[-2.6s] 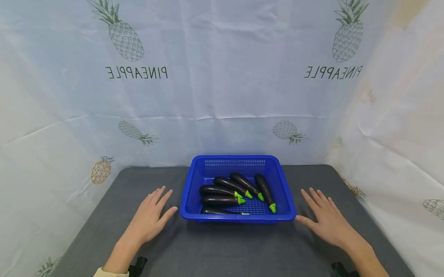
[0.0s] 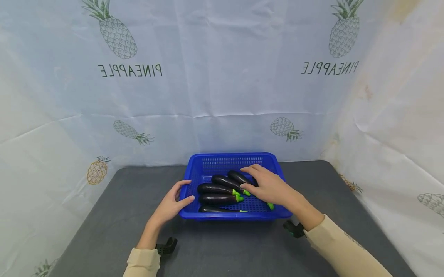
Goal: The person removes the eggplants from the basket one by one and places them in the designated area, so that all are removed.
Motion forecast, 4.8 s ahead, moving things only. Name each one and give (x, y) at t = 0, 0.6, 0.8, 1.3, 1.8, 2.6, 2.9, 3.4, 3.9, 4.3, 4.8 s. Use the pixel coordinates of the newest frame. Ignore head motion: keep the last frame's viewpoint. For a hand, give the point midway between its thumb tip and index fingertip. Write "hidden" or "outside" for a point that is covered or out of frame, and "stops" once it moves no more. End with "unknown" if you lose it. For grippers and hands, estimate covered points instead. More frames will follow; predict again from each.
dark purple eggplant: (220, 199) (220, 199) (220, 199) (220, 199) (215, 197) (216, 197) (216, 197) (219, 193) (226, 189) (238, 185) (259, 178)
right hand: (241, 180) (226, 187) (223, 190) (218, 196) (216, 198) (217, 200) (217, 199) (221, 196) (231, 191) (244, 188) (265, 181)

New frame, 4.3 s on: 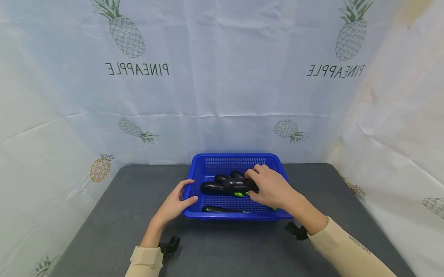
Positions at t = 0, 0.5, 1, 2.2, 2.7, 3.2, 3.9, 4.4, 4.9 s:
dark purple eggplant: (244, 185) (265, 179) (283, 171) (303, 184) (302, 187) stops
right hand: (248, 188) (270, 182) (288, 175) (306, 187) (306, 190) (307, 183) (294, 165) (274, 162) (253, 164)

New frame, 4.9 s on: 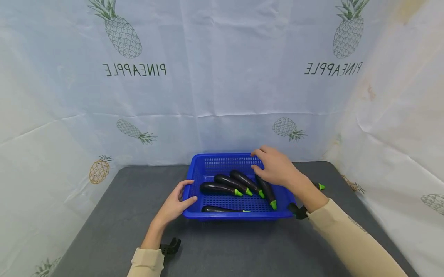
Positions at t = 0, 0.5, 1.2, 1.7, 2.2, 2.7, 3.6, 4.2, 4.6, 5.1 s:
dark purple eggplant: (224, 210) (224, 210) (224, 210) (224, 210) (211, 209) (217, 203) (226, 194) (241, 192) (259, 189) (281, 183)
right hand: (252, 164) (233, 174) (213, 192) (206, 200) (208, 204) (215, 204) (219, 195) (237, 192) (254, 189) (275, 184)

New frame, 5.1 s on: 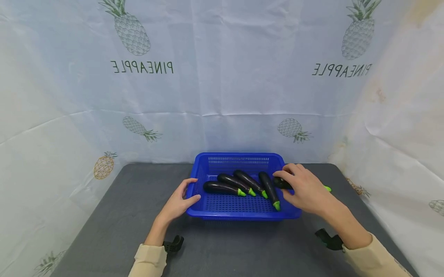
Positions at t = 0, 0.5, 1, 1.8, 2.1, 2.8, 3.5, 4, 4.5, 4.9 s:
dark purple eggplant: (287, 184) (301, 180) (310, 183) (308, 196) stops
right hand: (280, 185) (295, 180) (305, 183) (304, 197) (301, 200) (307, 201) stops

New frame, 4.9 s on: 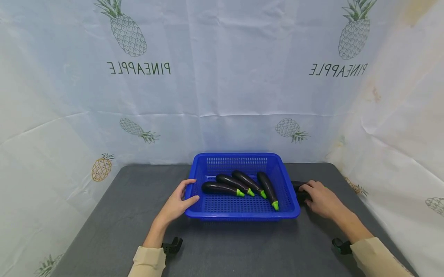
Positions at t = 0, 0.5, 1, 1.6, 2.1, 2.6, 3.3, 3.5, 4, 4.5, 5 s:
dark purple eggplant: (222, 189) (222, 189) (222, 189) (222, 189) (222, 189) (222, 189) (222, 189) (222, 189) (212, 188) (212, 189) (213, 184)
right hand: (305, 199) (304, 193) (296, 181) (273, 171) (256, 172) (234, 173) (215, 177) (211, 179) (206, 188) (208, 190) (210, 185)

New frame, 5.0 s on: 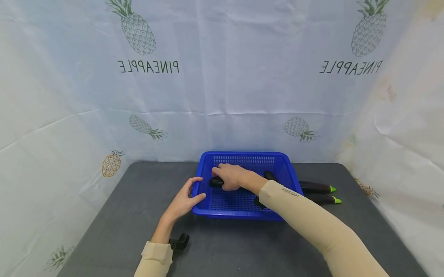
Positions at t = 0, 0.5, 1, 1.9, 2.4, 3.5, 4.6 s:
dark purple eggplant: (221, 182) (228, 178) (239, 177) (286, 183) (312, 190) (321, 210) (319, 211)
right hand: (217, 184) (225, 180) (236, 178) (282, 186) (312, 193) (319, 215) (321, 213)

